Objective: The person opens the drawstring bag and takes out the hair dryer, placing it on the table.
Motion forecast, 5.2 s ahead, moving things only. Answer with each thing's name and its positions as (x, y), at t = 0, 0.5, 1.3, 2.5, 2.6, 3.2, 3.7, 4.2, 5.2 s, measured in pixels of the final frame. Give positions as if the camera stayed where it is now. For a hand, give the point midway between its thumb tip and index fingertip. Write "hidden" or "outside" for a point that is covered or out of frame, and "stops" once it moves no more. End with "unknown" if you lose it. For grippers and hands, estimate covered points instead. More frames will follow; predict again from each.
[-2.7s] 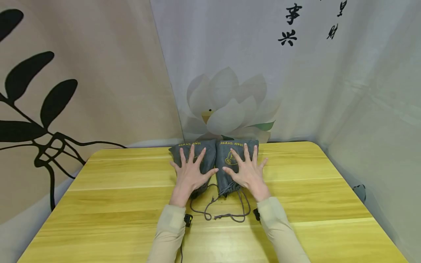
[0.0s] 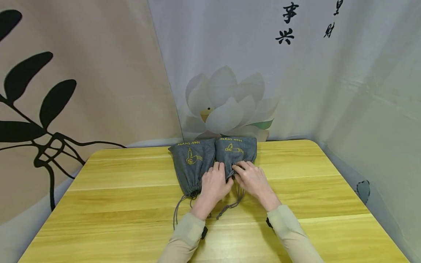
right hand: (230, 170) (230, 167) (234, 163) (236, 164) (237, 164) (237, 164) (238, 162) (240, 163) (244, 163)

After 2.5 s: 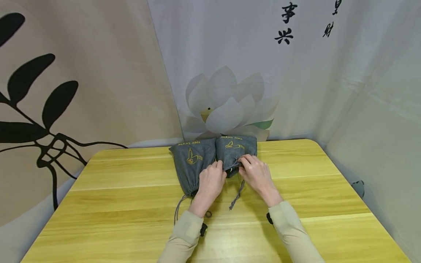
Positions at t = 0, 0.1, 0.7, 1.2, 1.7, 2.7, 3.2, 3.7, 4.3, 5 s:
right hand: (236, 163) (237, 163) (237, 163) (238, 161) (240, 163) (244, 163) (247, 163) (249, 163) (254, 163) (254, 165)

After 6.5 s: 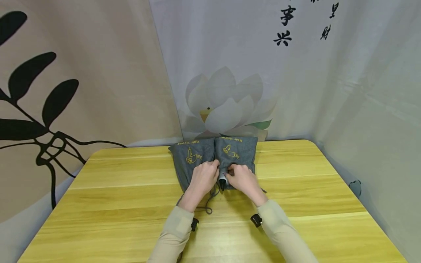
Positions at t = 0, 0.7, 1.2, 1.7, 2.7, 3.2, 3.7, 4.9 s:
gray drawstring bag: (236, 157) (236, 157) (235, 157) (235, 159) (247, 165) (246, 165) (245, 165) (250, 168)
white hair dryer with black cord: (223, 177) (226, 177) (228, 178) (238, 177) hidden hidden hidden (276, 182)
left hand: (215, 167) (214, 167) (216, 168) (222, 172) (227, 169) (227, 167) (226, 166) (230, 170)
right hand: (223, 173) (219, 175) (224, 175) (234, 179) (268, 178) (267, 178) (263, 178) (273, 180)

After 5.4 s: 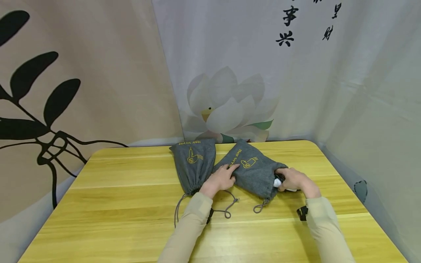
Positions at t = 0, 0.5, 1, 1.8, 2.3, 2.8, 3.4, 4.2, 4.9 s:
white hair dryer with black cord: (277, 182) (276, 182) (277, 182) (274, 184) (272, 186) stops
right hand: (273, 181) (272, 181) (276, 181) (281, 184) stops

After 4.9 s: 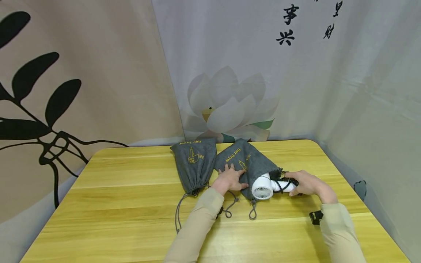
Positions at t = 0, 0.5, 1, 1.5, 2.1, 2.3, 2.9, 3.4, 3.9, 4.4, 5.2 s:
white hair dryer with black cord: (272, 186) (275, 188) (280, 189) (283, 190) (291, 189) (294, 188) (302, 187) (303, 181) (297, 169) (293, 160) (292, 159)
right hand: (281, 186) (285, 188) (292, 191) (297, 191) (305, 193) (309, 194) (318, 194) (319, 190) (310, 181) (299, 174) (293, 171)

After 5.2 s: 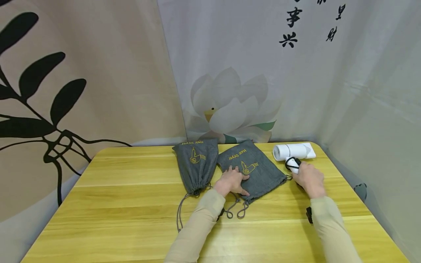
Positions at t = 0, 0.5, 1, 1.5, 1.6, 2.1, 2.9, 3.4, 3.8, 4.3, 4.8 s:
right hand: (295, 173) (291, 164) (259, 171) (252, 180) (252, 180) (254, 181) (253, 181) (238, 179) (214, 180) (204, 184) (202, 186)

